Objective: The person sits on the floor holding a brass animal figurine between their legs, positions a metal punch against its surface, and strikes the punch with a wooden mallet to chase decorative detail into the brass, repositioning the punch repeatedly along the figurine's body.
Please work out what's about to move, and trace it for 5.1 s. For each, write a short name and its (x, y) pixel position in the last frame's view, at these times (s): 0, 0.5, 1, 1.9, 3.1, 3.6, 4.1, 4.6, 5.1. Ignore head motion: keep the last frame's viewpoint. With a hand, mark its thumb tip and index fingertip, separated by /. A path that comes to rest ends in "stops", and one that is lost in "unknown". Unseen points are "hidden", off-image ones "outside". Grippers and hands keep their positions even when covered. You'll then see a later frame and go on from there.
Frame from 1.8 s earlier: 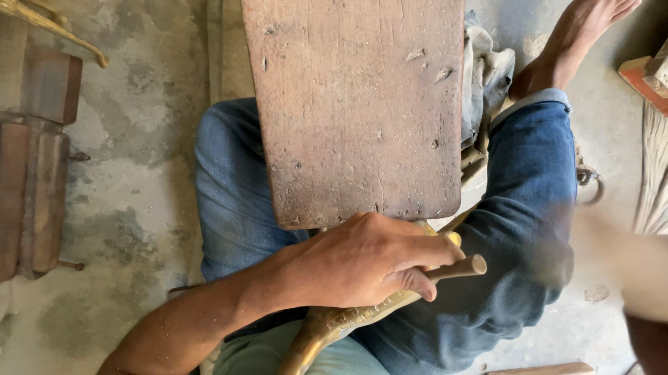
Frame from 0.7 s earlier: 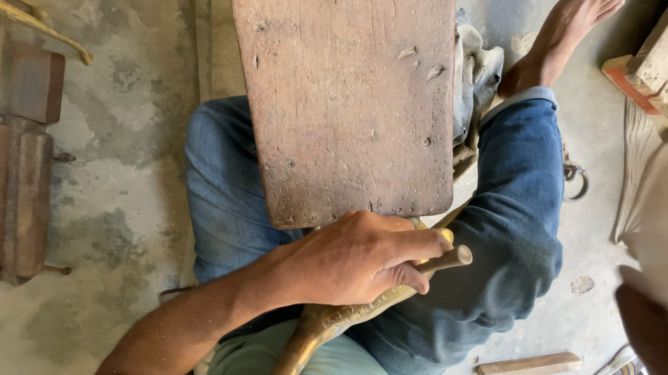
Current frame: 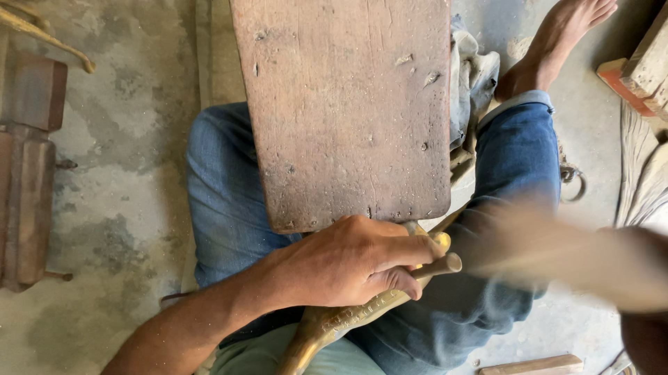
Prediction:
wooden mallet: (574, 255) (555, 259) (654, 253) (542, 274) (638, 272) (604, 309) (627, 316) (474, 209) (445, 167)
metal punch: (433, 269) (432, 269) (431, 269) (420, 272) (427, 263) (409, 227) (433, 251) (427, 257) (411, 255)
left hand: (424, 296)/(439, 256) (420, 300)/(435, 261) (419, 297)/(449, 249) (418, 296)/(450, 247) (416, 291)/(444, 250) (413, 263)/(412, 236) (428, 281)/(441, 242) (426, 288)/(412, 263) (414, 281)/(408, 260)
right hand: (612, 291)/(625, 251) (611, 292)/(628, 246) (606, 291)/(615, 255) (609, 289)/(619, 260) (592, 280)/(617, 246) (559, 293)/(583, 276) (573, 293)/(593, 281) (543, 286)/(557, 222) (520, 278)/(532, 225)

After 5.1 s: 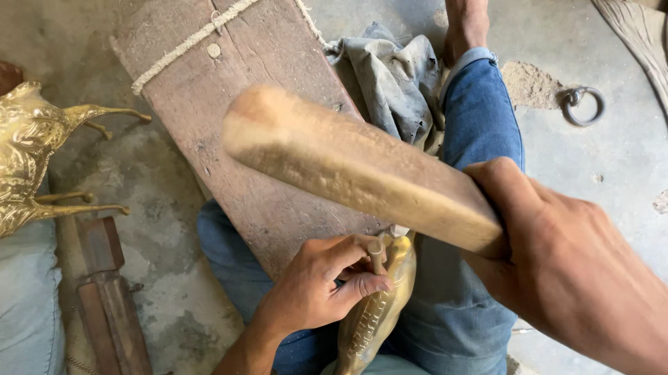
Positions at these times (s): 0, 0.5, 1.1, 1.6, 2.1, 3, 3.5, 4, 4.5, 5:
wooden mallet: (376, 174) (377, 211) (382, 209) (430, 170) (453, 194) (533, 250) (536, 258) (498, 300) (526, 297) (502, 283)
metal punch: (378, 261) (372, 265) (370, 266) (379, 266) (375, 257) (321, 310) (389, 300) (382, 297) (375, 295) (379, 304)
left hand: (387, 284)/(379, 266) (384, 286)/(374, 270) (380, 285)/(374, 270) (379, 290)/(378, 265) (381, 281)/(382, 254) (341, 330)/(331, 294) (397, 321)/(393, 285) (393, 322)/(386, 300) (390, 313)/(382, 287) (395, 315)/(386, 293)
right hand: (485, 243)/(476, 189) (488, 244)/(478, 207) (487, 246)/(480, 177) (482, 247)/(490, 184) (515, 245)/(512, 194) (481, 307)/(499, 295) (490, 333)/(521, 289) (582, 341)/(580, 283) (602, 335)/(595, 281) (585, 306)/(566, 254)

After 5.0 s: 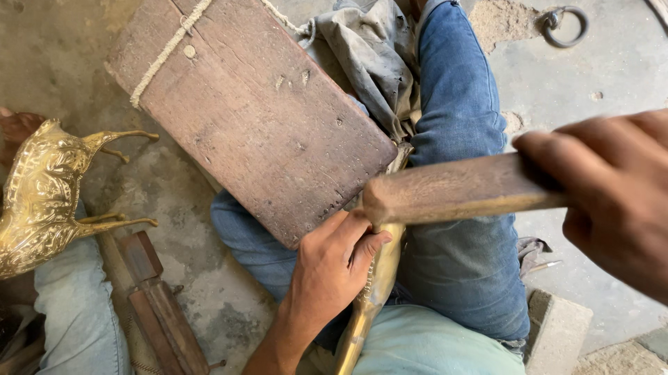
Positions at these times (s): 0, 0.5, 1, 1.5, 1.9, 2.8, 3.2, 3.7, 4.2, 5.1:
wooden mallet: (480, 187) (479, 182) (501, 165) (590, 75) (604, 119) (481, 180) (595, 104) (505, 173) (534, 134) (548, 150)
metal punch: (372, 228) (376, 224) (381, 219) (380, 218) (382, 217) (372, 223) (375, 218) (356, 199) (387, 204) (380, 214)
left hand: (388, 235)/(376, 218) (388, 234)/(378, 211) (387, 234)/(380, 205) (385, 233)/(381, 208) (387, 234)/(387, 196) (380, 236)/(380, 200) (379, 236)/(377, 202) (371, 216)/(363, 198) (389, 224)/(386, 191) (385, 230)/(380, 200)
right hand: (559, 188)/(528, 142) (552, 180)/(523, 122) (558, 177)/(527, 127) (584, 172)/(539, 127) (559, 180)/(544, 130) (535, 184)/(521, 137) (582, 183)/(531, 135) (570, 189)/(548, 136) (539, 181)/(551, 123) (558, 180)/(522, 137)

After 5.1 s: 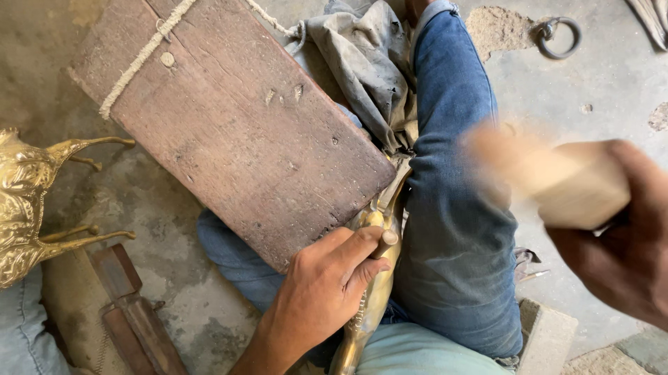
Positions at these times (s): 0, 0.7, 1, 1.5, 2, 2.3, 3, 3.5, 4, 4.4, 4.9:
wooden mallet: (558, 179) (569, 156) (526, 170) (487, 205) (493, 205) (511, 229) (525, 204) (556, 168) (516, 157) (510, 138) (505, 167)
metal punch: (383, 246) (376, 233) (377, 234) (371, 244) (379, 236) (360, 227) (301, 277) (365, 236) (377, 229) (376, 227) (371, 233)
left hand: (388, 264)/(383, 231) (386, 255)/(374, 222) (385, 254)/(376, 221) (384, 255)/(378, 224) (382, 258)/(381, 218) (369, 252)/(364, 226) (317, 293)/(308, 273) (373, 256)/(361, 221) (386, 257)/(370, 219) (385, 254)/(368, 222) (382, 254)/(367, 219)
right hand: (567, 210)/(532, 165) (563, 205)/(553, 153) (566, 196)/(532, 150) (564, 217)/(533, 165) (578, 232)/(552, 178) (569, 240)/(550, 189) (477, 248)/(495, 232) (525, 250)/(542, 196) (605, 183)/(563, 130) (573, 184)/(565, 107) (595, 181)/(549, 124)

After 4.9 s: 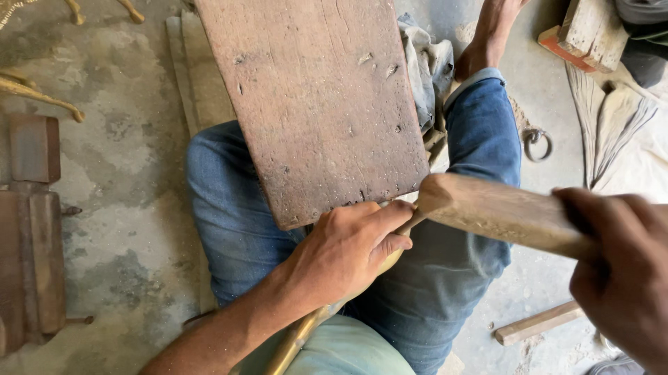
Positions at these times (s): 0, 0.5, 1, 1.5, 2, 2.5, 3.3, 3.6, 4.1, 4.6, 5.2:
wooden mallet: (517, 217) (574, 218) (549, 197) (490, 195) (491, 204) (467, 180) (476, 207) (466, 216) (475, 224) (562, 245) (590, 243)
metal punch: (409, 223) (412, 218) (380, 211) (381, 220) (363, 234) (368, 222) hidden hidden hidden (366, 240) (396, 250)
left hand: (410, 245)/(412, 209) (410, 245)/(409, 213) (391, 237)/(376, 219) (392, 235)/(381, 215) (385, 239)/(374, 225) (381, 240)/(374, 217) (381, 245)/(374, 226) (382, 250)/(374, 227) (381, 254)/(377, 228) (379, 258)/(373, 239) (394, 270)/(410, 234)
right hand: (579, 252)/(568, 198) (587, 262)/(570, 209) (591, 238)/(574, 193) (582, 212)/(549, 157) (599, 219)/(543, 149) (573, 208)/(538, 143) (569, 222)/(523, 144) (568, 231)/(525, 151) (574, 244)/(542, 164) (621, 275)/(614, 213) (569, 275)/(593, 226)

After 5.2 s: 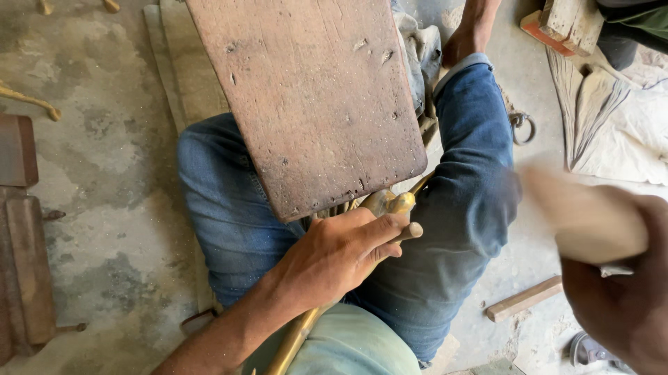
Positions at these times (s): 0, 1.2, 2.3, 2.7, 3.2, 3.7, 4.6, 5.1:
wooden mallet: (584, 217) (611, 201) (480, 206) (457, 222) (533, 170) (492, 201) (450, 228) (450, 228)
metal punch: (403, 234) (403, 235) (362, 233) (362, 232) (362, 231) (364, 236) hidden hidden
left hand: (401, 254)/(417, 218) (397, 254)/(412, 218) (379, 243)/(370, 223) (373, 251)/(367, 232) (376, 246)/(368, 227) (372, 248)/(369, 216) (369, 253)/(368, 227) (368, 251)/(364, 235)
right hand: (565, 248)/(587, 201) (552, 241)/(563, 204) (572, 227)/(530, 163) (535, 232)/(502, 168) (552, 234)/(521, 172) (532, 235)/(527, 161) (527, 240)/(499, 174) (529, 236)/(495, 177)

